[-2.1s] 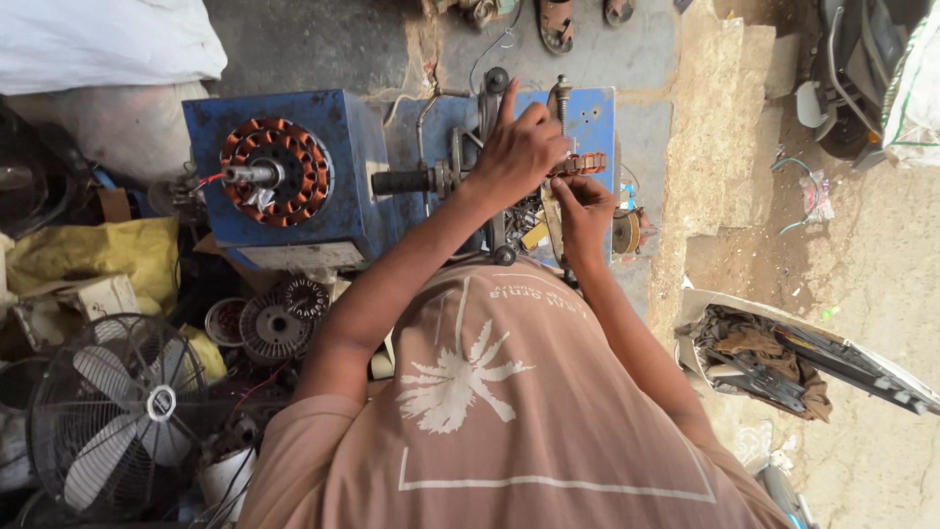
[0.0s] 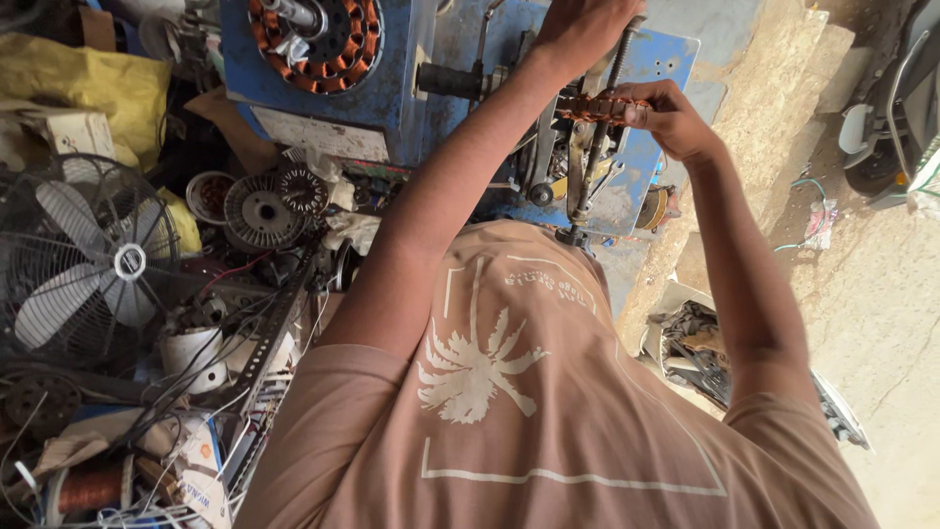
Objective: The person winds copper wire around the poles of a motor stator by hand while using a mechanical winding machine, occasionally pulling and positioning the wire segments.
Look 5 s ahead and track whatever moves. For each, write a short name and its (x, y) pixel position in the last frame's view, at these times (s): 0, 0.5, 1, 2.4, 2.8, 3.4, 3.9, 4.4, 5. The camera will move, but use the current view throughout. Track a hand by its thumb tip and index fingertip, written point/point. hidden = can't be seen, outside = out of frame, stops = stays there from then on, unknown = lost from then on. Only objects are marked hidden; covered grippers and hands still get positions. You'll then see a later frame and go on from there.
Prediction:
small copper-wound motor stator: (599, 110) (596, 105) (594, 106) (584, 95) (590, 101) stops
right hand: (620, 116)/(606, 108) (600, 111)/(596, 110) (652, 56)/(629, 66) (624, 38)/(608, 52) (630, 43)/(607, 61) (625, 43)/(602, 61) (627, 41)/(604, 61) (628, 38)/(604, 57) (612, 41)/(597, 55)

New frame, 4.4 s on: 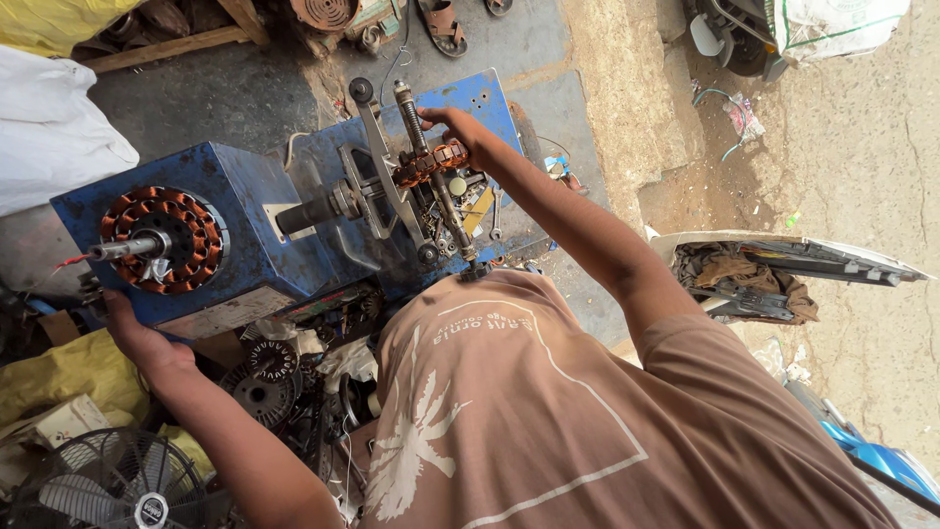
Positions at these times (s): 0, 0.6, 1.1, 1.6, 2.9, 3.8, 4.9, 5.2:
left hand: (108, 295)/(117, 272) (123, 306)/(131, 284) (120, 299)/(128, 278) (111, 297)/(120, 279) (109, 308)/(121, 280) (112, 302)/(126, 279) (121, 306)/(131, 288) (128, 307)/(132, 293)
right hand: (422, 108)/(422, 128) (412, 117)/(418, 129) (405, 122)/(411, 131) (405, 117)/(414, 109) (418, 143)/(409, 123) (416, 127)/(415, 124) (416, 124)/(417, 119) (416, 121)/(418, 115)

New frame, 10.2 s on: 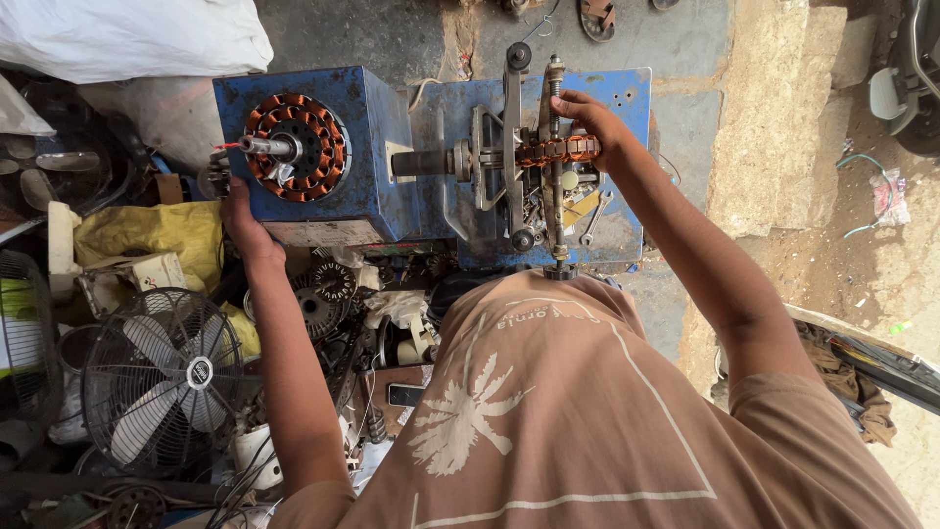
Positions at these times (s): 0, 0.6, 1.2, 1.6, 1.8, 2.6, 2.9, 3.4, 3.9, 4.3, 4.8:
small copper-wound motor stator: (560, 150) (558, 151) (559, 149) (556, 148) (557, 150) (560, 153) (563, 148) (597, 145) (595, 148) (593, 148) (583, 153)
left hand: (232, 182)/(250, 170) (233, 185)/(251, 172) (234, 185)/(247, 170) (232, 182)/(245, 167) (233, 176)/(234, 163) (246, 189)/(253, 182) (256, 195)/(263, 184) (286, 163)/(296, 159) (282, 158)/(299, 153) (282, 166)/(294, 158) (269, 174)/(275, 166)
right hand: (556, 99)/(550, 96) (554, 99)/(551, 97) (556, 98)/(550, 96) (558, 96)/(555, 95) (556, 100)/(558, 91) (550, 109)/(557, 98) (558, 110)/(560, 98) (592, 105)/(595, 96) (590, 106)/(593, 98) (587, 108)/(590, 98) (617, 93)/(616, 97)

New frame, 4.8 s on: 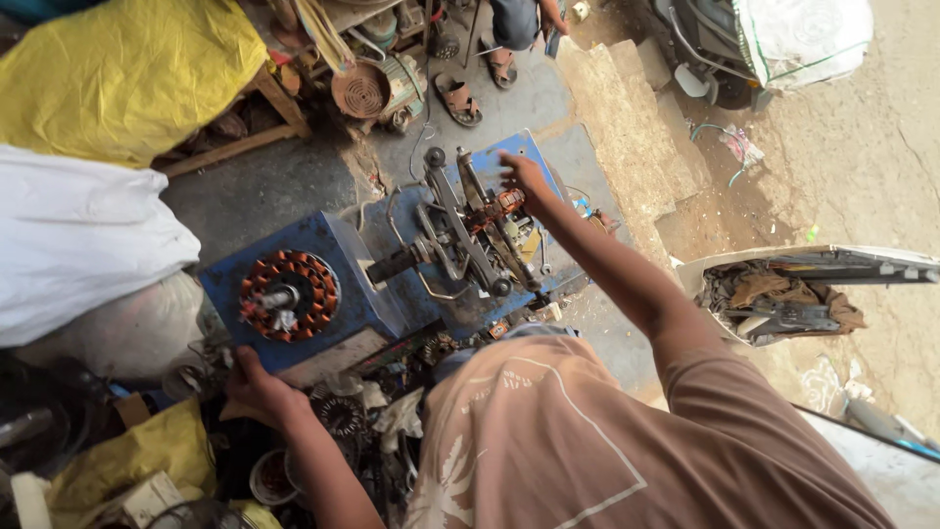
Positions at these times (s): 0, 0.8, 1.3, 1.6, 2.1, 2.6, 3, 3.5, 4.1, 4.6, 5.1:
small copper-wound motor stator: (495, 210) (502, 192) (503, 178) (505, 175) (503, 175) (496, 182) (497, 179) (506, 177) stops
thin copper wire strand: hidden hidden hidden hidden hidden hidden hidden (502, 196) (503, 159) (495, 152) (483, 123)
left hand: (240, 352)/(241, 343) (425, 258)/(413, 250) (472, 195)/(466, 195) (480, 163)/(471, 166) (484, 165)/(470, 163) (505, 220)/(506, 209) (501, 222)/(503, 219) (505, 226)/(504, 224) (500, 151)/(493, 149) (485, 147)/(471, 144) (468, 119)/(454, 119)
right hand: (498, 157)/(498, 160) (513, 208)/(516, 164) (520, 172)/(516, 156) (504, 182)/(515, 146) (500, 184)/(497, 165) (506, 163)/(497, 169) (502, 163)/(496, 165) (513, 197)/(500, 187) (512, 185)/(511, 184) (515, 186)/(517, 190) (498, 126)/(498, 129)

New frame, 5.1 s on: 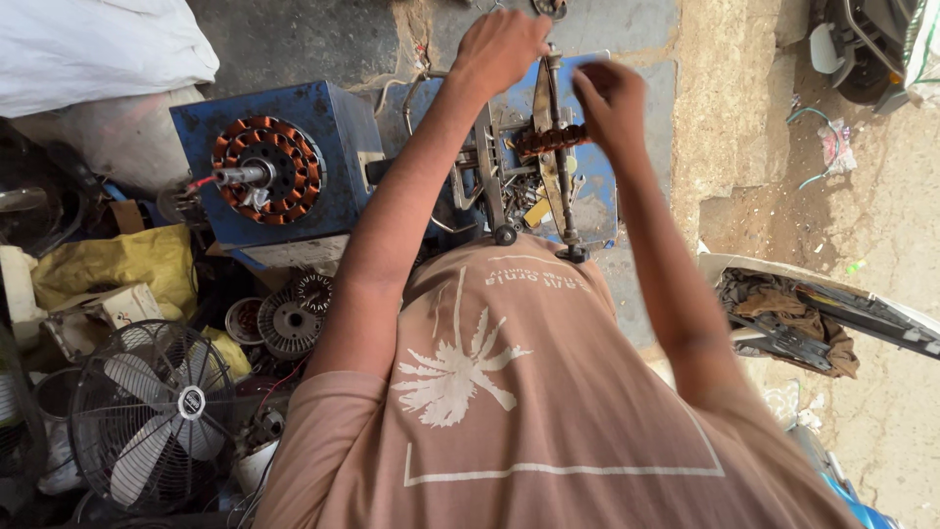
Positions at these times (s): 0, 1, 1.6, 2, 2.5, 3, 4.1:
thin copper wire strand: (561, 57) (536, 38) (561, 50) (552, 65) (552, 75) (555, 89) (566, 88)
left hand: (544, 46)/(527, 39) (516, 28)/outside (560, 57)/(554, 49) (547, 88)/(544, 90) (567, 106)/(561, 108) stops
right hand: (574, 73)/(573, 75) (535, 42)/(544, 54) (570, 44)/(573, 65) (567, 59)/(562, 68) (546, 67)/(545, 66) (574, 85)/(559, 53) (588, 67)/(562, 73)

